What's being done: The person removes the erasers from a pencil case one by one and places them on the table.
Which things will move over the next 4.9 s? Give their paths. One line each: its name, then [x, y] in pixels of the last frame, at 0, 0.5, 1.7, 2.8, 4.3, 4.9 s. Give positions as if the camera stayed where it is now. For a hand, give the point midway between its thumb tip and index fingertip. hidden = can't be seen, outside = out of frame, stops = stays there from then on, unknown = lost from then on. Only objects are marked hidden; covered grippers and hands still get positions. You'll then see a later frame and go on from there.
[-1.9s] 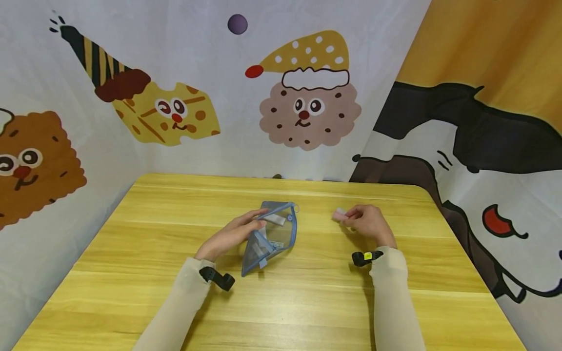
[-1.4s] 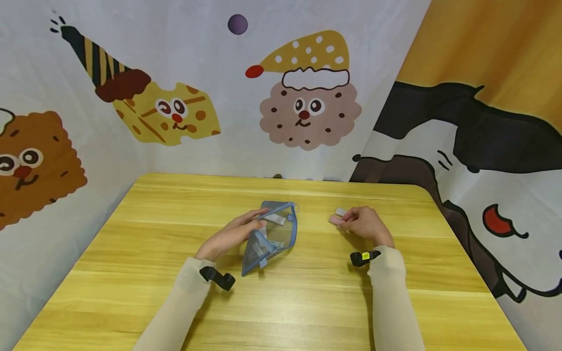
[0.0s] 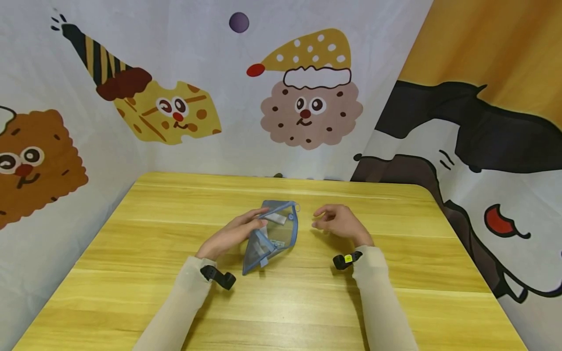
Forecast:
long white eraser: [276, 217] [276, 217] [276, 217] [278, 221] [281, 226] [292, 225]
right hand: [315, 221] [304, 225] [293, 230] [287, 225] [289, 232] [302, 228]

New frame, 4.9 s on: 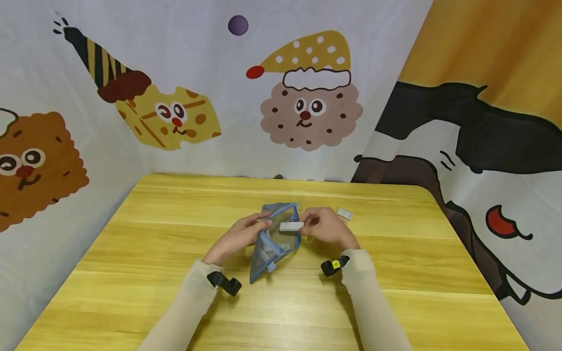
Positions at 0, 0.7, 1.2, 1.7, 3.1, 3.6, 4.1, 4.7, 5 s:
long white eraser: [292, 226] [319, 211] [339, 200] [352, 202] [353, 209] hidden hidden [353, 210] [353, 210]
right hand: [302, 229] [329, 215] [348, 205] [361, 207] [360, 212] [341, 213] [327, 217] [308, 226] [302, 229]

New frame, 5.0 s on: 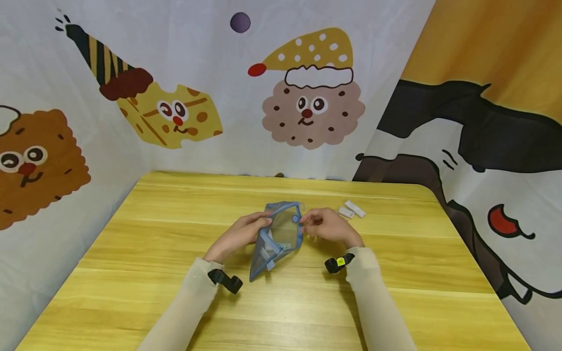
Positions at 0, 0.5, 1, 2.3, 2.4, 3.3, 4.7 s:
small pale green eraser: hidden hidden [283, 246] [285, 242] [285, 241] [301, 228] [356, 199]
left hand: [273, 216] [271, 218] [275, 225] [279, 231] [279, 229] [278, 222] unknown
right hand: [303, 227] [295, 230] [292, 235] [292, 243] [292, 242] [309, 228] [363, 202]

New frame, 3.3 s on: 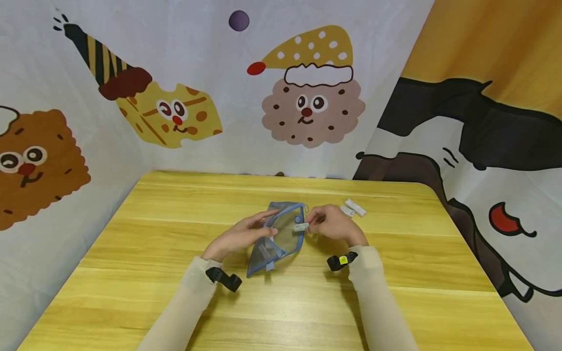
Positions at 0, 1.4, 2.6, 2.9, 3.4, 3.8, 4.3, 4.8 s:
small pale green eraser: [301, 227] [356, 198] [370, 210] [369, 209] hidden hidden hidden [370, 210]
right hand: [309, 227] [363, 201] [377, 216] [376, 214] [367, 208] [355, 207] [341, 210] [329, 213]

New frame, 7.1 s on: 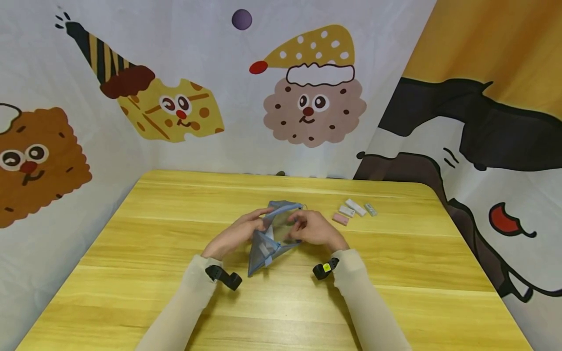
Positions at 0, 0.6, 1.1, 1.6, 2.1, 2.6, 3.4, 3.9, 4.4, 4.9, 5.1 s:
left hand: [269, 219] [271, 217] [271, 221] [270, 224] [262, 211] [262, 203] [265, 203] [268, 204] [270, 206] stops
right hand: [289, 229] [284, 231] [283, 231] [284, 231] [282, 233] [280, 233] stops

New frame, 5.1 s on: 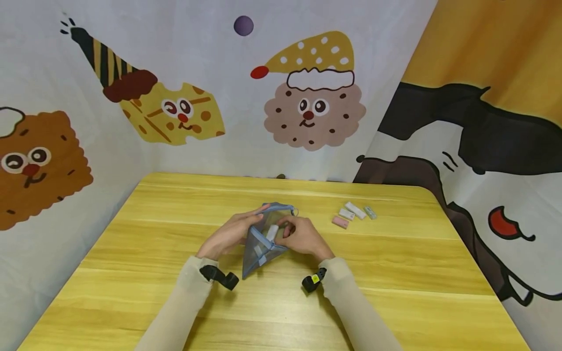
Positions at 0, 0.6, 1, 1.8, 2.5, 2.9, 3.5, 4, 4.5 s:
thick white eraser: [272, 233] [276, 232] [280, 228] [305, 215] [331, 213] [343, 215] [355, 223] [359, 229] [361, 229]
right hand: [277, 235] [279, 232] [284, 229] [309, 217] [337, 212] [349, 214] [361, 221] [365, 227] [365, 230]

